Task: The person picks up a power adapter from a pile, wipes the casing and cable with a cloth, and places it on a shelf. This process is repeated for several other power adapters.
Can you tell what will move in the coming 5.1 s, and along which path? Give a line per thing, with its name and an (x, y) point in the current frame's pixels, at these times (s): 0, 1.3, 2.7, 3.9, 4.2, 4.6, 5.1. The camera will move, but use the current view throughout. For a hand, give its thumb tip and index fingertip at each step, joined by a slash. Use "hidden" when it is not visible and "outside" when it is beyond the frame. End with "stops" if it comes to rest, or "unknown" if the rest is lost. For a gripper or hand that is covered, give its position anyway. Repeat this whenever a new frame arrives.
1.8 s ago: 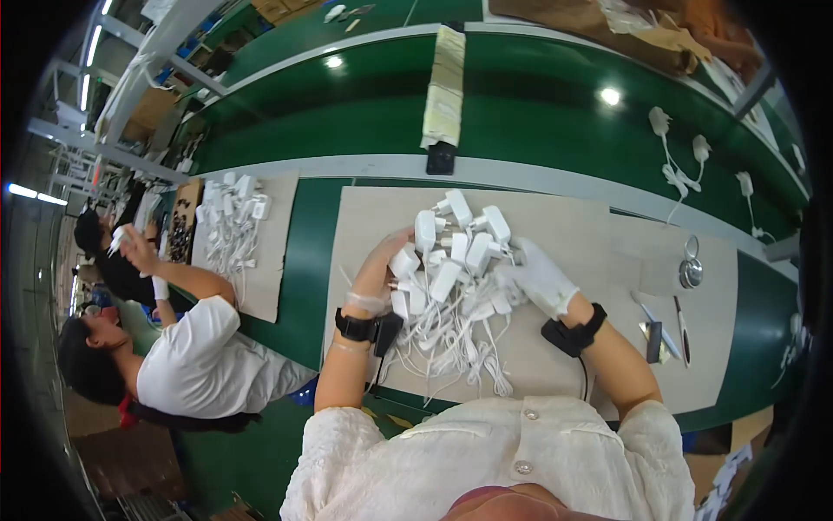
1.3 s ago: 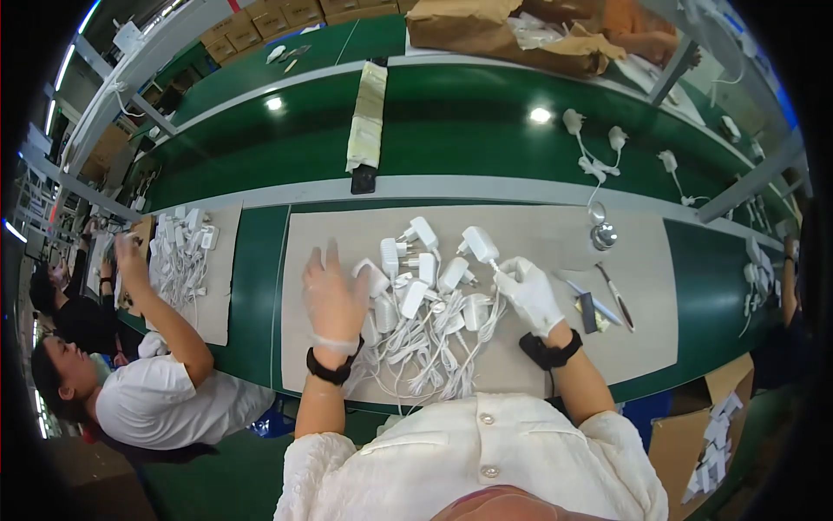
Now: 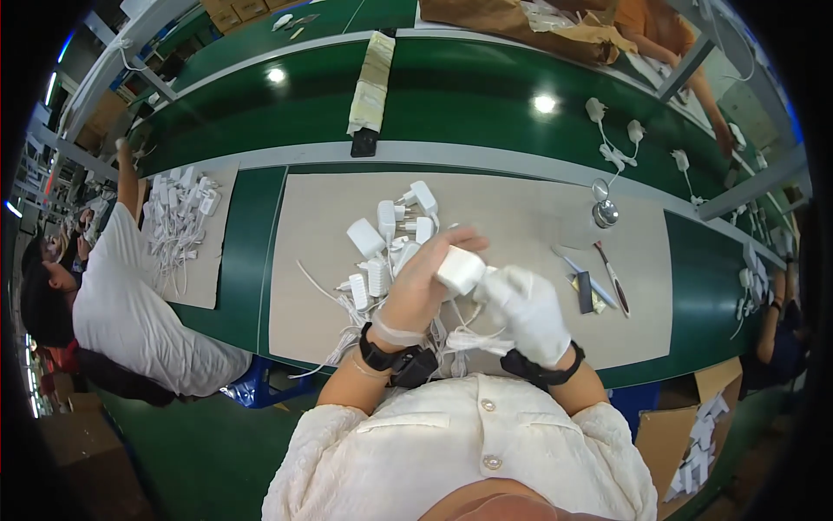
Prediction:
white power adapter: (459, 270) (613, 115) stops
white power adapter: hidden (431, 203) (480, 286) (529, 270) (531, 272) (644, 260) hidden
left hand: (440, 240)/(473, 230) (436, 192)/(428, 190) (469, 248)/(482, 275) (511, 244)/(538, 240) (518, 250)/(534, 247) (530, 292)/(530, 251) (497, 306)/(498, 265)
right hand: (476, 294)/(477, 295) (469, 207)/(474, 193) (494, 310)/(469, 339) (547, 294)/(509, 306) (567, 295)/(530, 305) (664, 318)/(642, 313) unknown

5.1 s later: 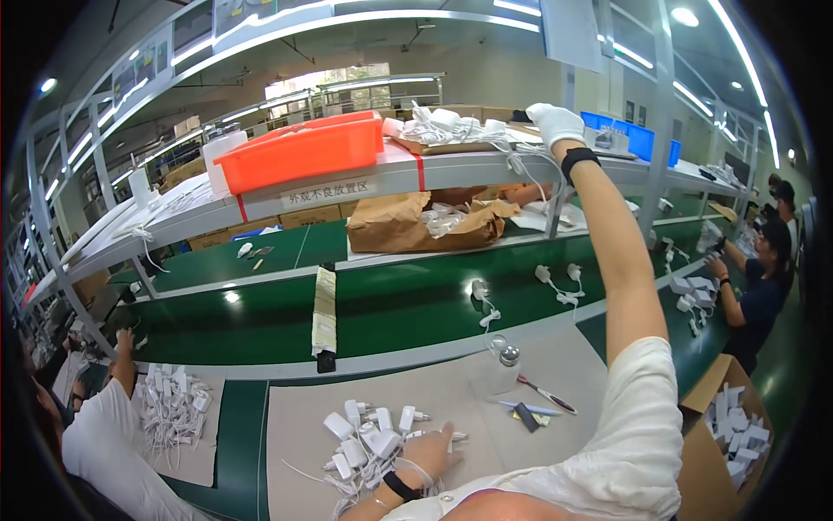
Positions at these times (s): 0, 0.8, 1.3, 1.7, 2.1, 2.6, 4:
white power adapter: (406, 412) (405, 396) (423, 418) (423, 411) (423, 403) (434, 388) (487, 283)
left hand: (457, 456)/(447, 428) (392, 402)/(407, 374) (411, 419)/(412, 393) (409, 399)/(433, 404) (439, 413)/(431, 397) (427, 417)/(411, 395) (401, 434)/(407, 421)
right hand: (540, 115)/(539, 117) (498, 381)/(497, 377) (431, 452)/(434, 450) (455, 414)/(443, 436) (452, 433)/(445, 432) (460, 415)/(452, 426) (427, 460)/(432, 467)

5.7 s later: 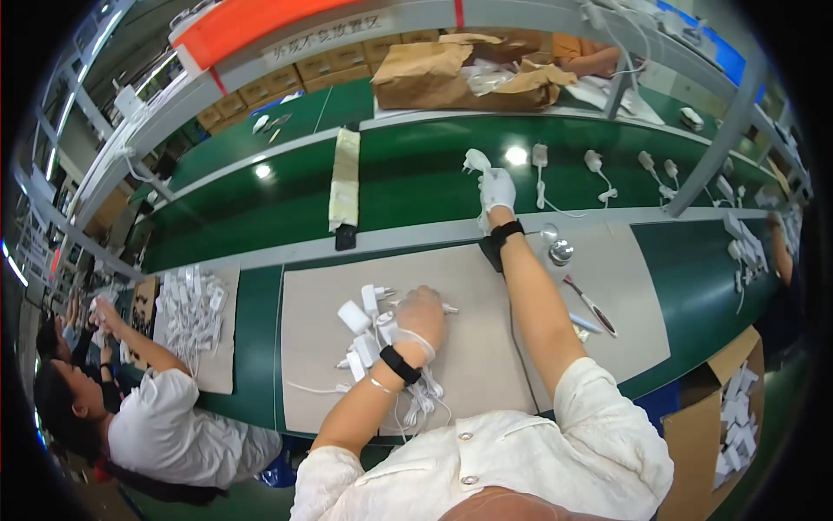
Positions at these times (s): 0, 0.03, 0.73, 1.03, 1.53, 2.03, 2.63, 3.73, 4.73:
white power adapter: (476, 160) (480, 157) (588, 151) stops
white power adapter: hidden hidden (414, 318) (413, 329) (421, 324) (425, 319) (439, 334) (499, 166) (499, 166)
white power adapter: hidden hidden hidden hidden hidden hidden (400, 305) hidden (432, 316)
left hand: (441, 313)/(434, 295) (439, 314)/(432, 297) (396, 326)/(410, 286) (402, 326)/(422, 290) (409, 316)/(418, 266) (405, 303)/(433, 275) (475, 356)/(447, 291) (434, 305)/(412, 288) (420, 322)/(423, 287)
right hand: (481, 176)/(485, 180) (485, 172)/(490, 175) (427, 367)/(430, 361) (448, 342)/(446, 361) (446, 357)/(444, 340) (472, 327)/(467, 350) (468, 329)/(454, 322) (462, 224)/(468, 212) (439, 362)/(451, 352)

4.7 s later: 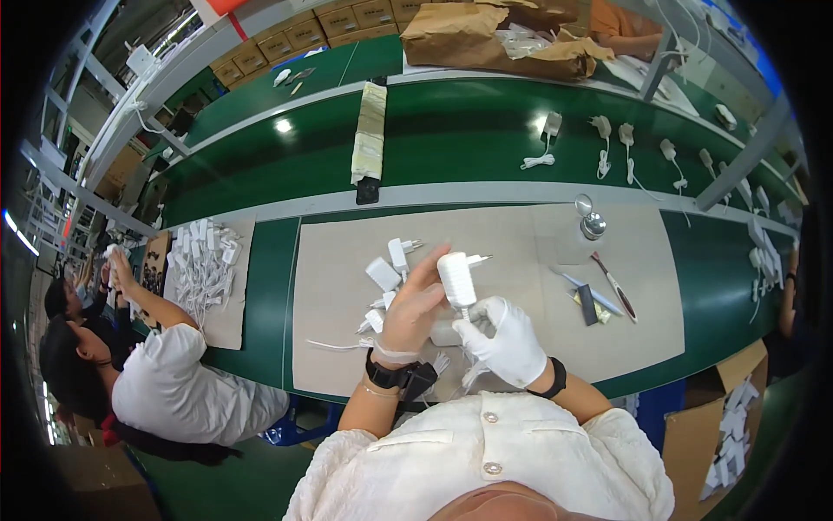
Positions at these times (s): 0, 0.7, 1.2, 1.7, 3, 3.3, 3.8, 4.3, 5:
white power adapter: hidden hidden hidden hidden hidden hidden outside (561, 363) (507, 337)
white power adapter: (456, 279) (466, 277) (475, 303) (447, 300) hidden (559, 106) stops
left hand: (442, 284)/(448, 248) (441, 255)/(464, 243) (470, 309)/(479, 268) (440, 277)/(441, 262) (451, 309)/(443, 300) (447, 303)/(444, 299) (440, 288)/(435, 271) (528, 293)/(581, 307) (495, 313)/(526, 314)
right hand: (459, 328)/(471, 320) (492, 307)/(478, 317) (484, 308)/(478, 300) (468, 330)/(476, 329) (521, 15)/(548, 30) outside unknown

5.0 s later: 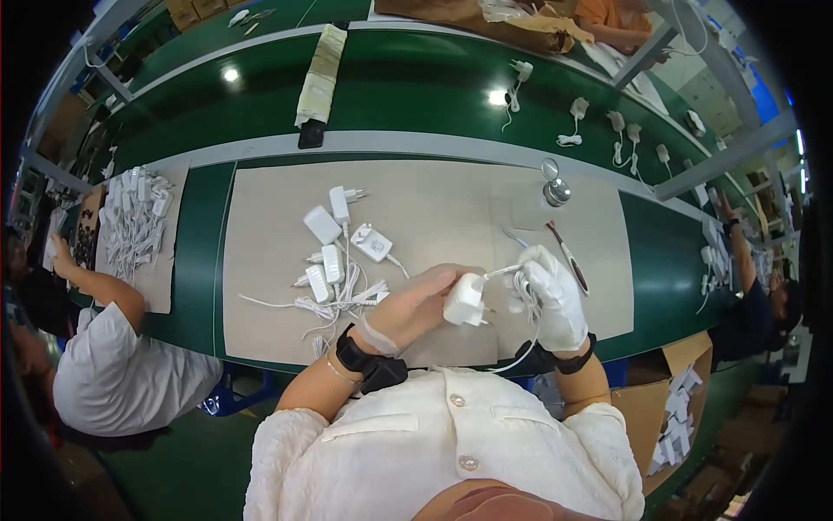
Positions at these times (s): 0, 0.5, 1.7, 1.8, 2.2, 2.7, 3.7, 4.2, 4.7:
white power adapter: (465, 300) (430, 308) (414, 282) (415, 283) (412, 283) (415, 290) (397, 293) (403, 292) (401, 300)
red and dark gray wiping pad: (539, 270) (539, 270) (580, 223) (590, 192) (561, 193) (522, 240) (482, 292) (556, 194) (409, 287)
left hand: (453, 272)/(485, 276) (448, 304)/(456, 296) (433, 301)/(428, 264) (430, 300)/(426, 262) (429, 301)/(424, 264) (433, 304)/(427, 272) (416, 303)/(406, 275) (417, 303)/(413, 278) (421, 300)/(411, 279)
right hand: (522, 269)/(514, 273) (478, 289)/(478, 287) (578, 221)/(575, 213) (588, 200)/(591, 188) (564, 190)/(573, 195) (522, 241)/(539, 238) (491, 281)/(504, 282) (557, 193)/(567, 195) (415, 293)/(434, 293)

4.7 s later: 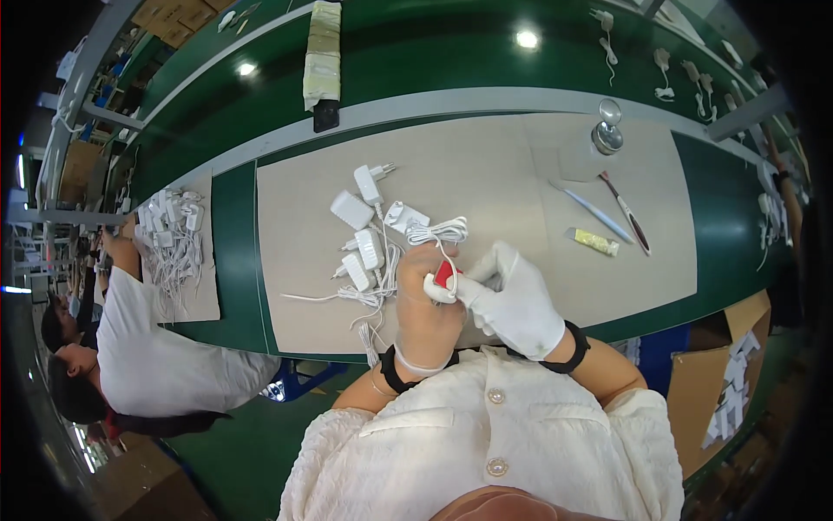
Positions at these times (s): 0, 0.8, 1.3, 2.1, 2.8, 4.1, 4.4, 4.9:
white power adapter: (440, 288) (387, 299) (433, 270) (435, 278) (418, 273) (462, 299) (460, 274) hidden
red and dark gray wiping pad: (446, 275) (488, 276) (601, 134) (440, 263) (437, 277) (547, 239) stops
left hand: (463, 284)/(448, 265) (436, 274)/(405, 268) (466, 274)/(440, 252) (461, 267)/(436, 255) (450, 257)/(424, 253) (468, 324)/(479, 294) (458, 300)/(478, 265) (434, 253)/(442, 228)
right hand: (452, 283)/(475, 279) (491, 279)/(508, 272) (608, 131)/(610, 137) (447, 264)/(462, 263) (445, 249)/(460, 256) (501, 315)/(493, 297) (505, 313)/(506, 298) unknown

